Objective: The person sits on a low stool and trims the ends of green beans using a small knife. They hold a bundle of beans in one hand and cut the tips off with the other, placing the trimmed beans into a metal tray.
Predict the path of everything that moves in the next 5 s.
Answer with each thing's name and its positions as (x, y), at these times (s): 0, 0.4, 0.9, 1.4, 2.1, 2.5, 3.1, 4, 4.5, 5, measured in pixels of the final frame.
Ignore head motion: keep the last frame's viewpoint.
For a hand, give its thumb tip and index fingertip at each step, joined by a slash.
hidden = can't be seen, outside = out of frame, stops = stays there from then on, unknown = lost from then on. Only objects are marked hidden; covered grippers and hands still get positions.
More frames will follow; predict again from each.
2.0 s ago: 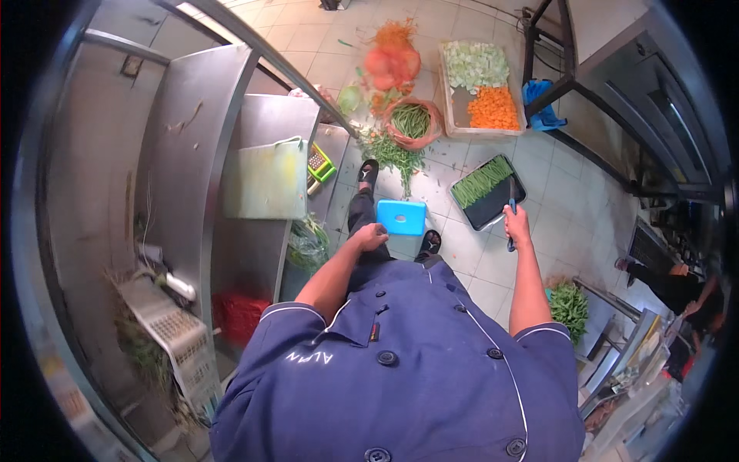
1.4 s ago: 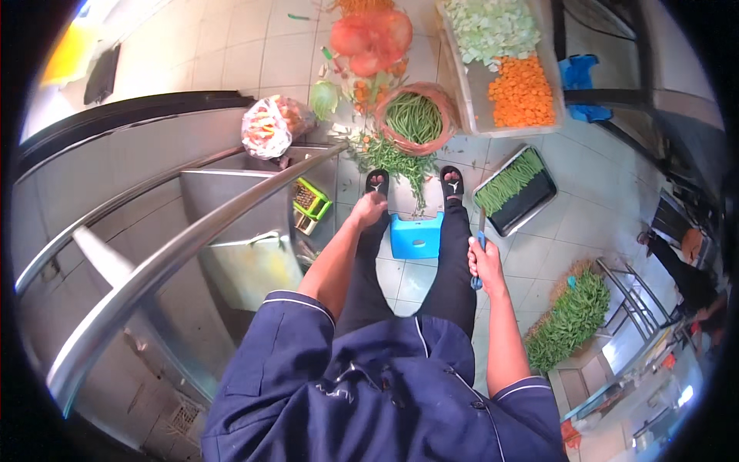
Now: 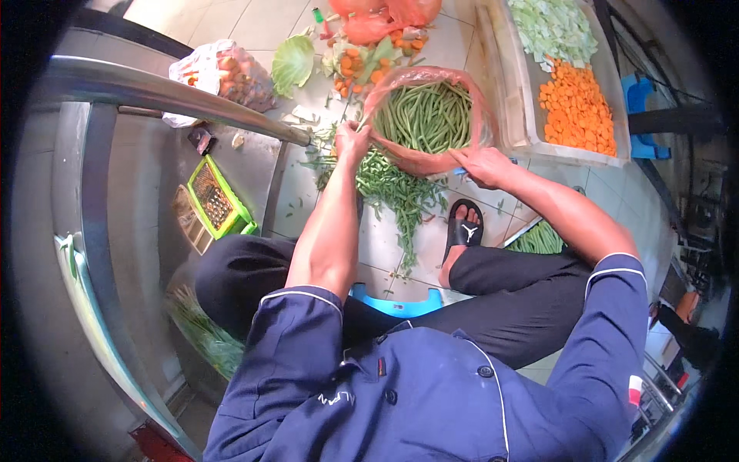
small blue-handled knife: (461, 171) (480, 195) (465, 161) (474, 139) (476, 144) (477, 148) (463, 130) (472, 81) stops
pink plastic bag of green beans: (425, 119) (427, 129) (425, 129) stops
left hand: (367, 129)/(359, 129) (370, 150)/(368, 153) (422, 149)/(420, 147) (386, 129)/(384, 139) (350, 167)/(349, 168) (384, 136)/(378, 131) (389, 127)/(384, 129) (398, 123)/(368, 115) (418, 133)/(382, 121) (414, 135)/(378, 116)
right hand: (471, 170)/(458, 156) (497, 190)/(493, 191) (472, 165)/(463, 151) (475, 154)/(480, 142) (481, 156)/(486, 150) (482, 159)/(484, 153) (459, 148)/(465, 124) (477, 96)/(480, 96) (477, 101)/(481, 100) (473, 103)/(479, 101)

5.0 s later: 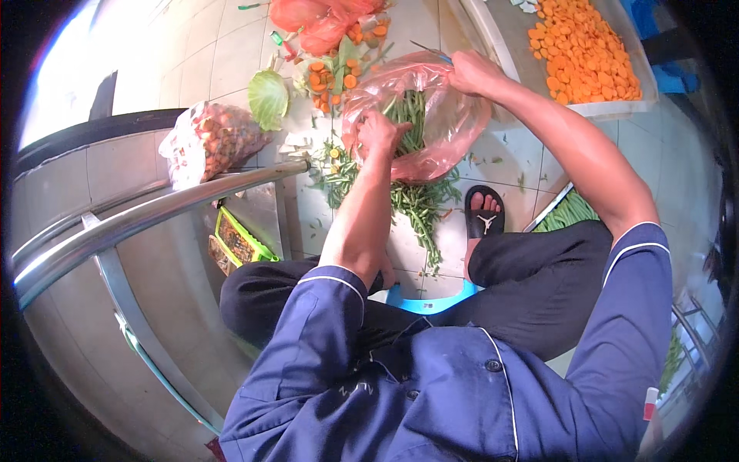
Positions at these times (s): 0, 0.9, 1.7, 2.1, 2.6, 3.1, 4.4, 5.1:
small blue-handled knife: (443, 58) (451, 56) (457, 58) (461, 59) (466, 60) hidden (404, 281) (404, 280)
pink plastic bag of green beans: (417, 118) (418, 116) (419, 115) (423, 116) (428, 113) (428, 113) (366, 174) (366, 174)
bundle of green beans: hidden hidden (415, 97) (408, 103) (404, 110) (390, 135) (403, 335) (405, 334)
left hand: (409, 128)/(367, 118) (394, 121)/(376, 105) (425, 122)/(400, 103) (425, 121)/(397, 105) (407, 114)/(396, 87) (393, 146)/(406, 124) (407, 335)/(438, 308) (418, 330)/(436, 303)
right hand: (452, 78)/(459, 72) (454, 72)/(464, 70) (456, 68)/(466, 68) (465, 71)/(468, 68) (467, 71)/(474, 69) (465, 74)/(472, 75) (380, 295)/(383, 272) (395, 292)/(394, 279)

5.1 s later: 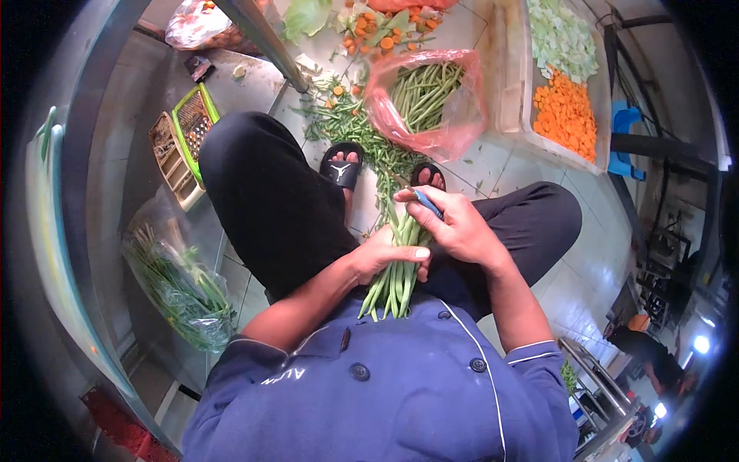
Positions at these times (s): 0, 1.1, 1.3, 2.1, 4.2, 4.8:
small blue-handled knife: (424, 201) (440, 172) (559, 169) (470, 220) (402, 219) (392, 217)
bundle of green beans: (398, 263) (409, 245) (408, 240) (398, 224) stops
left hand: (425, 254)/(434, 239) (439, 246)/(435, 223) (430, 236)/(431, 222) (421, 218)/(417, 198) (423, 232)/(417, 216) (416, 232)/(411, 212)
right hand: (416, 208)/(406, 202) (437, 181)/(433, 165) (520, 143)/(518, 143) (433, 223)/(455, 186) (420, 228)/(415, 212) (413, 231)/(409, 215)

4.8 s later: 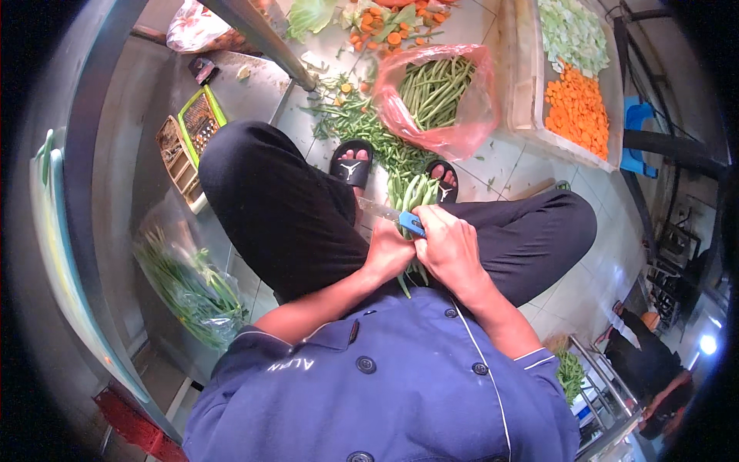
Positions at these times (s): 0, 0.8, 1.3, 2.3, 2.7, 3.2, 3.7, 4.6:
small blue-handled knife: (402, 219) (479, 180) (450, 194) (453, 229) (469, 222) (455, 194) (444, 153) (530, 150)
bundle of green beans: (411, 226) (418, 233) (426, 249) (416, 243) (419, 244) (407, 221) (413, 225) (417, 233)
left hand: (425, 234)/(420, 213) (435, 247)/(432, 212) (446, 253)/(452, 220) (430, 247)/(442, 224) (440, 253)/(444, 223) (435, 221)/(426, 213) (439, 225)/(429, 212) (445, 236)/(439, 219)
right hand: (422, 233)/(419, 217) (461, 172)/(463, 155) (429, 195)/(422, 186) (440, 239)/(449, 223) (440, 228)/(442, 229) (462, 215)/(462, 199) (433, 170)/(438, 173) (499, 153)/(490, 157)

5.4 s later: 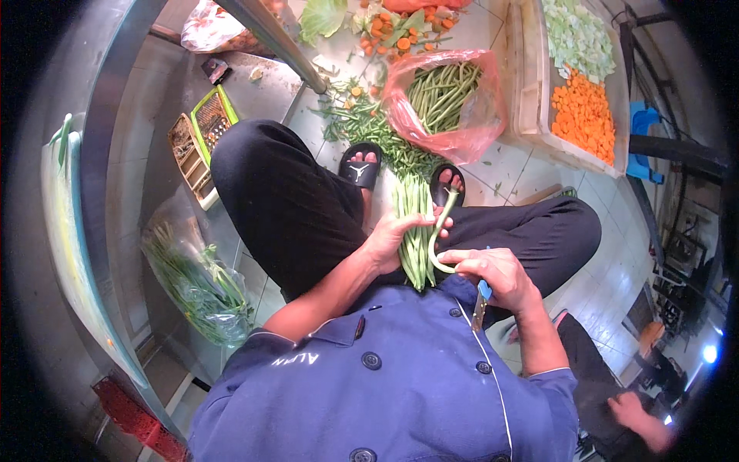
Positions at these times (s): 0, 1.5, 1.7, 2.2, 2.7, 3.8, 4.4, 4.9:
small blue-handled knife: (483, 297) (426, 198) (419, 198) (418, 188) (452, 179) (449, 177) (424, 208) (412, 221)
bundle of green beans: (415, 229) (410, 208) (410, 206) (405, 204) (394, 203) (414, 230) (421, 234) (424, 241)
left hand: (431, 219)/(436, 206) (425, 210)/(423, 203) (422, 212)/(416, 203) (416, 207)/(407, 189) (413, 202)/(403, 190) (430, 235)/(426, 209) (429, 242)/(426, 207) (437, 249)/(425, 192)
right hand: (461, 278)/(461, 267) (448, 216)/(455, 202) (445, 216)/(447, 206) (439, 211)/(442, 195) (460, 192)/(467, 187) (445, 189)/(462, 188) (443, 223)/(436, 207) (444, 230)/(428, 215)

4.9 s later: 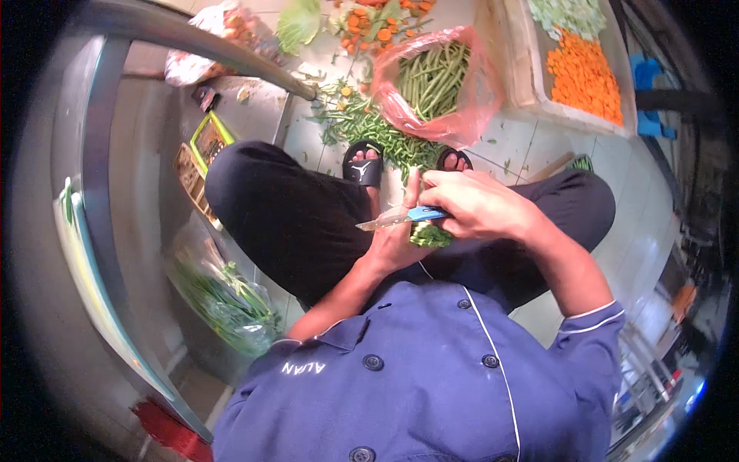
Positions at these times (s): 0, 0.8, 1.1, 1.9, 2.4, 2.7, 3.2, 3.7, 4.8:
small blue-handled knife: (409, 216) (404, 195) (411, 200) (398, 225) (395, 220) (398, 223) (413, 216) (407, 207) hidden
bundle of green beans: (428, 233) (400, 218) (401, 219) (395, 220) (398, 206) (402, 209) (404, 203) (399, 212) (435, 230)
left hand: (443, 240)/(422, 184) (427, 224)/(417, 210) (422, 224)/(415, 201) (427, 234)/(405, 179) (428, 219)/(410, 184) (426, 224)/(418, 195) (425, 216)/(419, 194) (420, 220)/(413, 201) (440, 279)/(469, 268)
right hand: (443, 221)/(425, 208) (442, 207)/(438, 184) (442, 204)/(441, 190) (430, 227)/(394, 199) (434, 223)/(409, 202) (429, 229)/(408, 208) (418, 228)/(410, 184) (418, 221)/(397, 193) (457, 211)/(415, 195)

